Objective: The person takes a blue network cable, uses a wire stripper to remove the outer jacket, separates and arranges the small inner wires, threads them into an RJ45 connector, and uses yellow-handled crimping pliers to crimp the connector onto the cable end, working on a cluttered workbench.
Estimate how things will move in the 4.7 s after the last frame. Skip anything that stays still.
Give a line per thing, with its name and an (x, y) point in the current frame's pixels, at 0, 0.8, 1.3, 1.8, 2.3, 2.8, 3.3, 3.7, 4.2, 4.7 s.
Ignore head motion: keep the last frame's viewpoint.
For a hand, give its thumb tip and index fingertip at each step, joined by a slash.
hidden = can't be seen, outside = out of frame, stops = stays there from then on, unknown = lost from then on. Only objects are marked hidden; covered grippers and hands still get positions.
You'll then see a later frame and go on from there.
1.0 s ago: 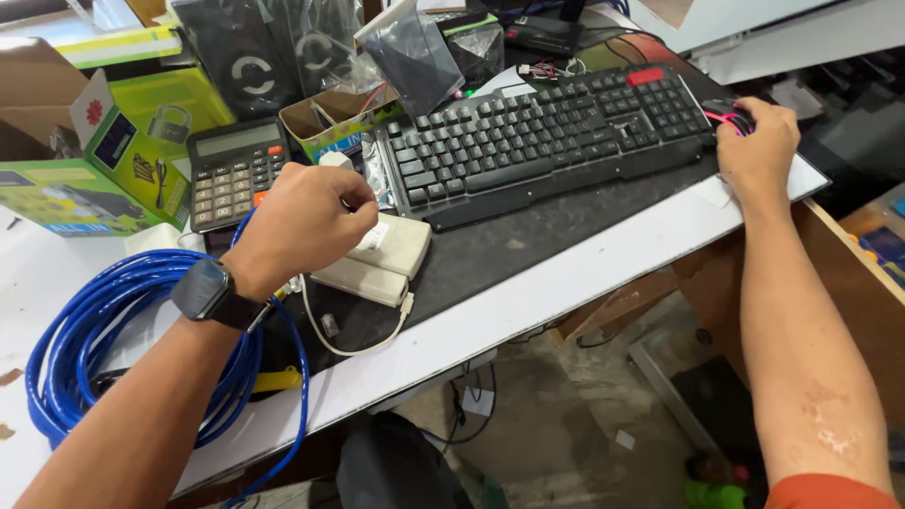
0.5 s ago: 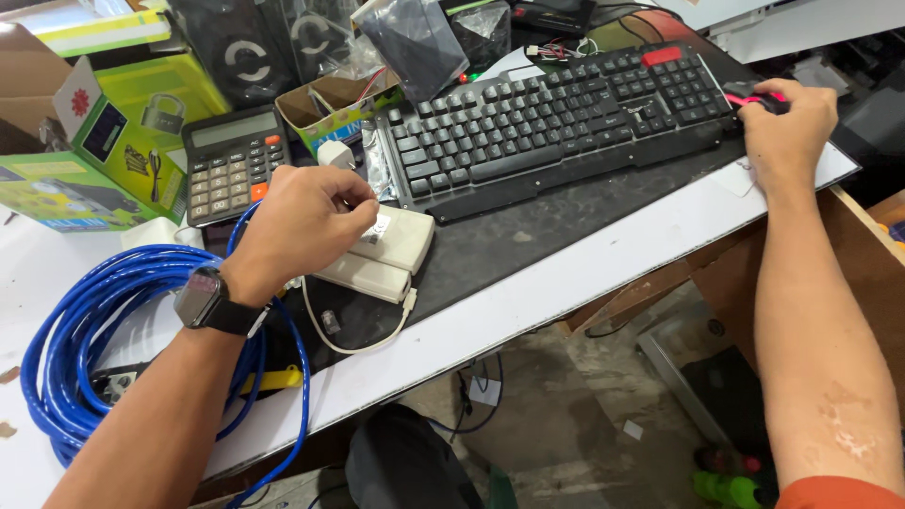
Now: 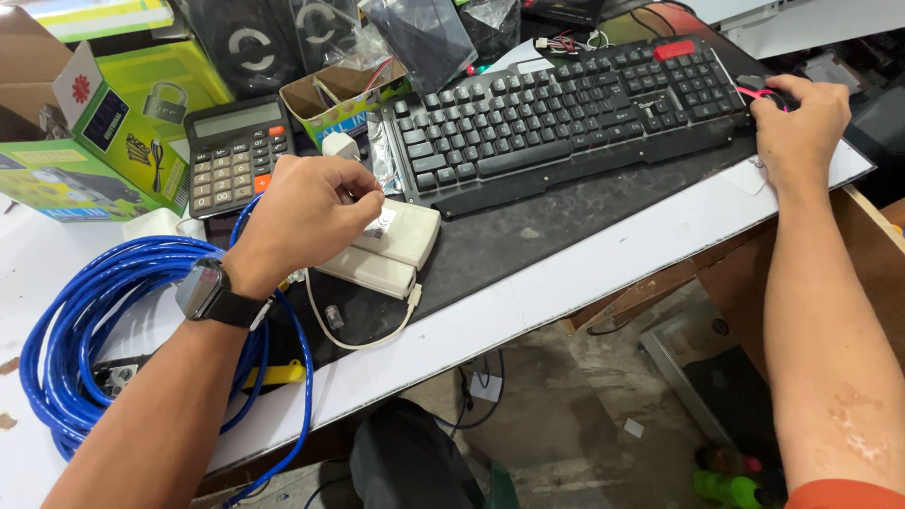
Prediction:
black and red computer mouse: (774, 99) (770, 98) (769, 97) (777, 90) (740, 100) hidden hidden hidden hidden hidden
coiled blue network cable: (139, 339) (138, 340) (137, 339) (142, 334) (149, 344) (161, 336) (148, 339) (156, 337) (176, 333) (166, 335)
left hand: (376, 196)/(373, 193) (374, 195)/(373, 192) (374, 193)/(373, 191) (347, 160)/(351, 169) (250, 134)/(268, 136) (196, 145)/(218, 142) (233, 159)/(257, 153) (242, 159)/(263, 153) (255, 168)/(277, 159) (263, 173)/(275, 163)
right hand: (756, 96)/(763, 64) (755, 94)/(759, 62) (758, 97)/(759, 64) (770, 81)/(792, 45) (314, 134)/(304, 123) (247, 144)/(233, 131) (239, 189)/(200, 187) (244, 195)/(229, 189) (296, 140)/(294, 135) (291, 136)/(291, 131)

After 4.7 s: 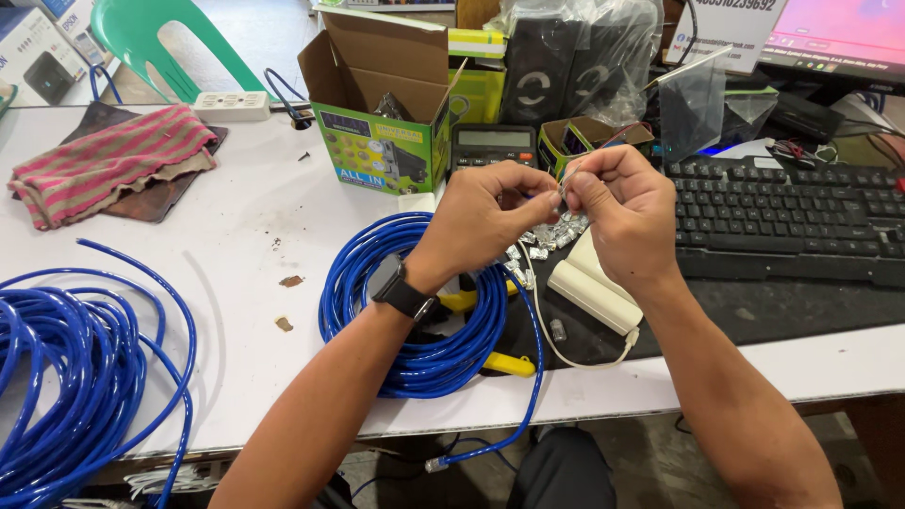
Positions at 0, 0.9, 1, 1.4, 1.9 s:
left hand: (555, 199)/(555, 193) (539, 194)/(539, 194) (542, 199)/(540, 196) (541, 196)/(540, 199) (523, 175)/(529, 173)
right hand: (579, 175)/(582, 171) (562, 186)/(555, 191) (565, 185)/(557, 190) (565, 177)/(576, 183) (525, 217)/(536, 205)

